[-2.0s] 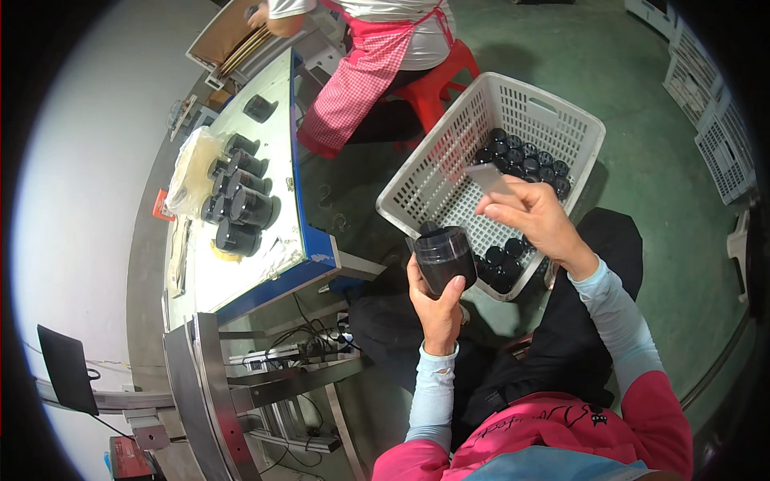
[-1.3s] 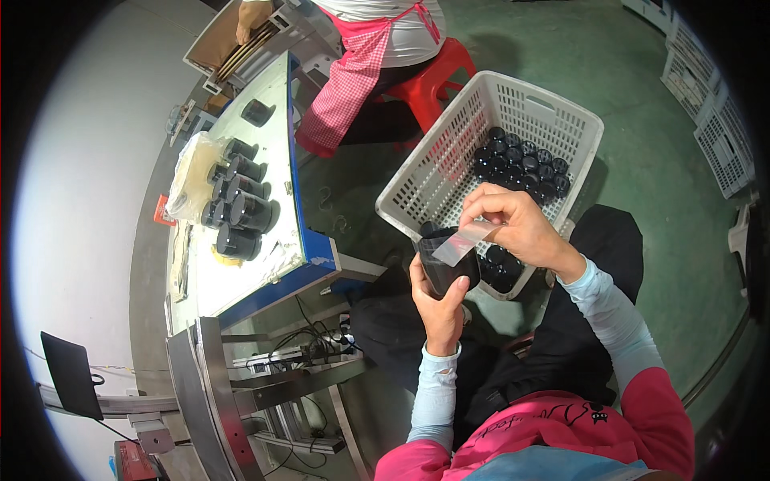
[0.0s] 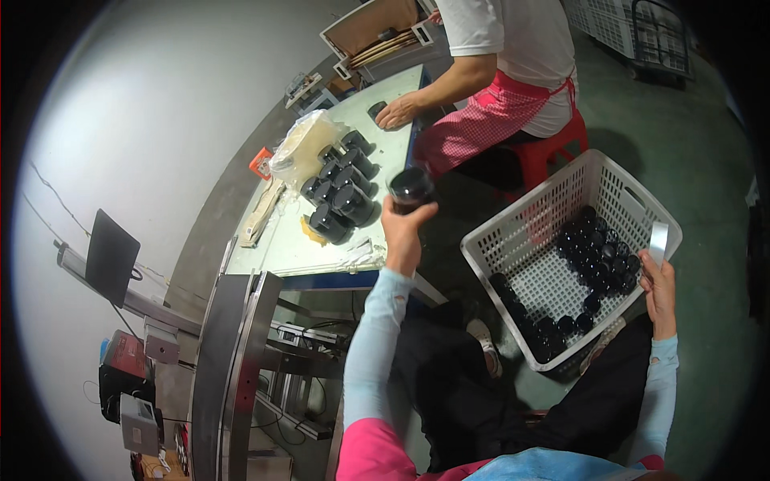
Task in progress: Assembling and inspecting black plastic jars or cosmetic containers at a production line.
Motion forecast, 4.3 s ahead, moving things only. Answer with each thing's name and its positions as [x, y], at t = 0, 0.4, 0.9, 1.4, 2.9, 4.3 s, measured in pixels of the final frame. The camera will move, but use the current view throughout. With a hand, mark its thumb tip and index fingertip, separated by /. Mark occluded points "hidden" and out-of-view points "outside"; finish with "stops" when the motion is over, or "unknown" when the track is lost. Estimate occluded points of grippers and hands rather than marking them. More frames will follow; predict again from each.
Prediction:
black plastic jar: [411, 189] [388, 158] [385, 156] [377, 131] stops
black plastic jar: hidden hidden hidden hidden [559, 308] [547, 353]
bunch of clear shrink bands: [657, 244] [648, 271] [642, 252] [644, 263] [650, 275] [587, 305]
left hand: [436, 206]/[415, 189] [402, 164]/[383, 163] [395, 168]/[373, 172] [412, 168]/[387, 148] [552, 321]/[558, 299] [543, 378]/[553, 319]
right hand: [644, 254]/[640, 254] [638, 266]/[636, 268] [631, 263]/[628, 265] [634, 273]/[631, 274] [637, 279]/[633, 289] [563, 318]/[563, 321]

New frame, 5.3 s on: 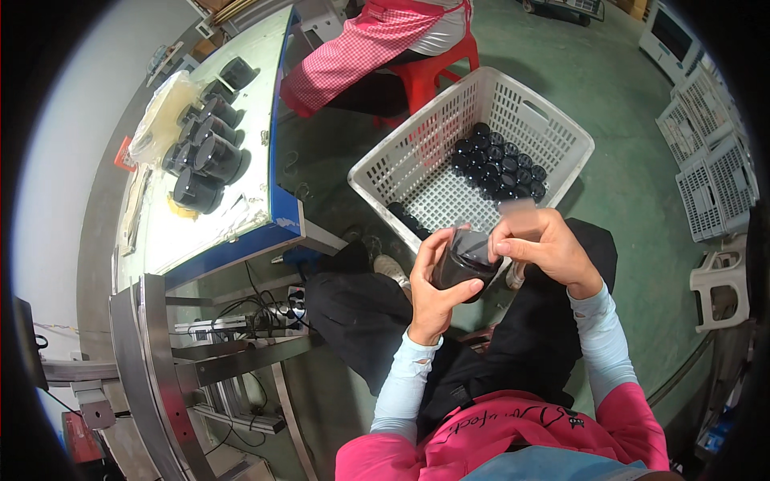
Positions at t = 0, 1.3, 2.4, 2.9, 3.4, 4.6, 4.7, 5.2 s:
black plastic jar: [466, 265] [452, 262] [449, 253] [447, 253] hidden [252, 105] [249, 107] [238, 112]
bunch of clear shrink bands: [519, 219] [501, 230] [507, 206] [494, 226] [495, 229] [575, 174] [575, 173] [567, 176]
left hand: [485, 285]/[454, 226] [437, 269]/[443, 231] [466, 265]/[410, 221] [473, 266]/[422, 230] unknown
right hand: [499, 254]/[495, 253] [480, 248]/[475, 242] [484, 241]/[476, 222] [478, 242]/[475, 233] [479, 243]/[476, 239] [556, 180]/[550, 181] [557, 180]/[552, 182] [548, 183]/[544, 185]

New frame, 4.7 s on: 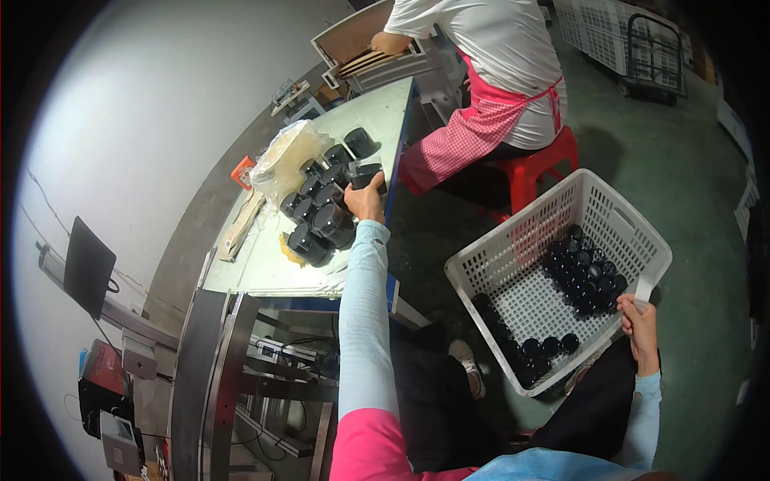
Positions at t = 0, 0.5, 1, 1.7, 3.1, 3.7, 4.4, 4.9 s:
black plastic jar: [368, 179] [358, 181] [359, 167] [366, 156] stops
black plastic jar: hidden hidden hidden hidden [556, 343] [521, 377] [525, 399] [524, 392]
bunch of clear shrink bands: [642, 292] [636, 293] [632, 304] [641, 306] [598, 315] [579, 345] [559, 351] [572, 364]
left hand: [382, 173]/[365, 177] [376, 189]/[350, 194] [385, 194]/[367, 179] [521, 292]/[526, 266] [551, 349]/[542, 309] [515, 399]/[522, 341] [515, 413]/[538, 362] [516, 402]/[532, 357]
right hand: [625, 298]/[620, 300] [618, 299]/[614, 300] [617, 305]/[612, 306] [639, 301]/[625, 295] [595, 322]/[589, 330] [562, 354]/[565, 351] [550, 367]/[551, 369] [561, 373]/[563, 365]

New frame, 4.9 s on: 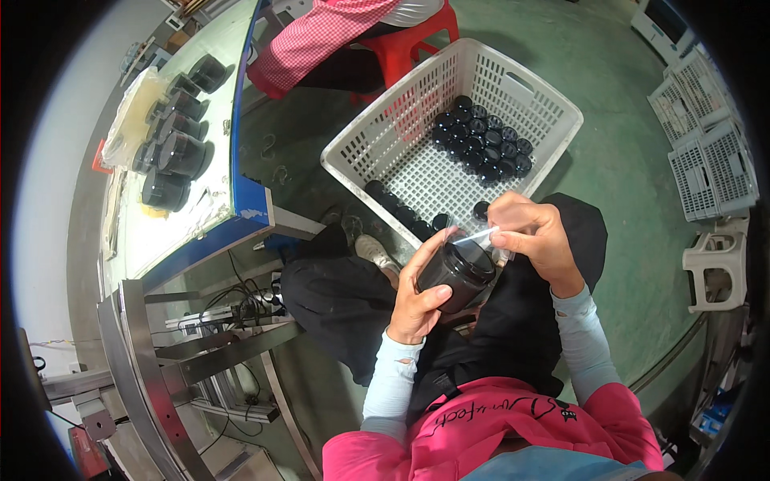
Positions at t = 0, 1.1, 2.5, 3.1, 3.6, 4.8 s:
black plastic jar: [456, 274] [442, 264] [434, 257] [412, 254] [409, 250] [421, 248]
bunch of clear shrink bands: [505, 228] [495, 240] [481, 236] [494, 196] [484, 206] [473, 210]
left hand: [451, 289]/[450, 231] [432, 275]/[428, 224] [425, 267]/[417, 224] [373, 262]/[423, 214] [365, 253]/[415, 216] [414, 263]/[412, 218]
right hand: [494, 241]/[494, 231] [481, 248]/[476, 245] [462, 245]/[460, 236] [476, 222]/[468, 195] [462, 222]/[453, 184] [452, 222]/[446, 205]

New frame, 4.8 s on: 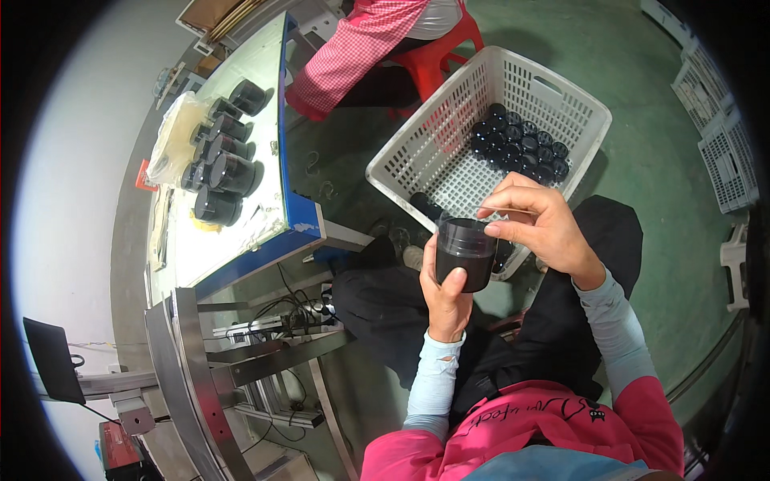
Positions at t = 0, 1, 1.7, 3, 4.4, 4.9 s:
black plastic jar: [464, 254] [466, 254] [391, 225] [246, 120] [236, 102] [236, 102]
bunch of clear shrink bands: [510, 215] [507, 223] [576, 137] [566, 150] [567, 161] [604, 173]
left hand: [458, 268]/[456, 226] [474, 266]/[446, 226] [350, 232]/[399, 197] [266, 119]/[250, 129] [274, 118]/[246, 116] [474, 177]/[477, 148]
right hand: [492, 228]/[485, 212] [491, 237]/[490, 229] [563, 149]/[552, 149] [559, 160]/[555, 163] [563, 162]/[554, 163] [599, 166]/[592, 168]

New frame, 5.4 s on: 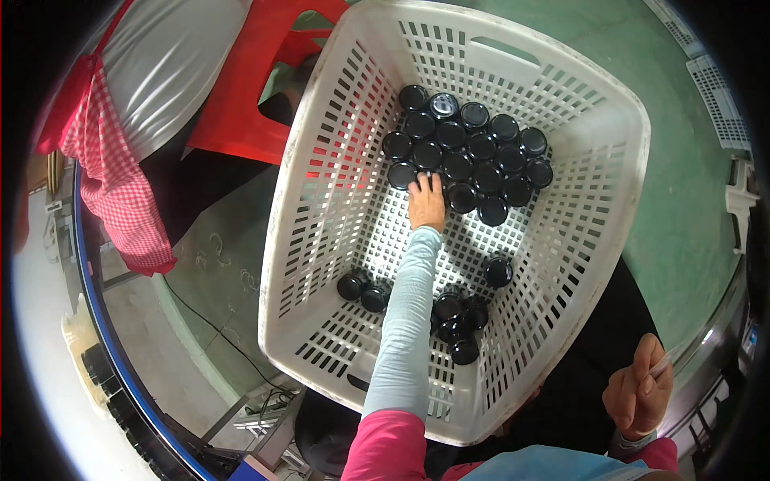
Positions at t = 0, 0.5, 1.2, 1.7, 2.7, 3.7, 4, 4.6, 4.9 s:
black plastic jar: [430, 183] [441, 260] outside outside outside outside outside outside outside
bunch of clear shrink bands: [658, 364] [611, 396] outside outside outside outside outside outside outside
left hand: [432, 197]/[433, 175] [448, 276]/[421, 240] outside outside outside outside outside outside outside
right hand: [651, 379]/[642, 369] [597, 397]/[592, 389] outside outside outside outside outside outside outside

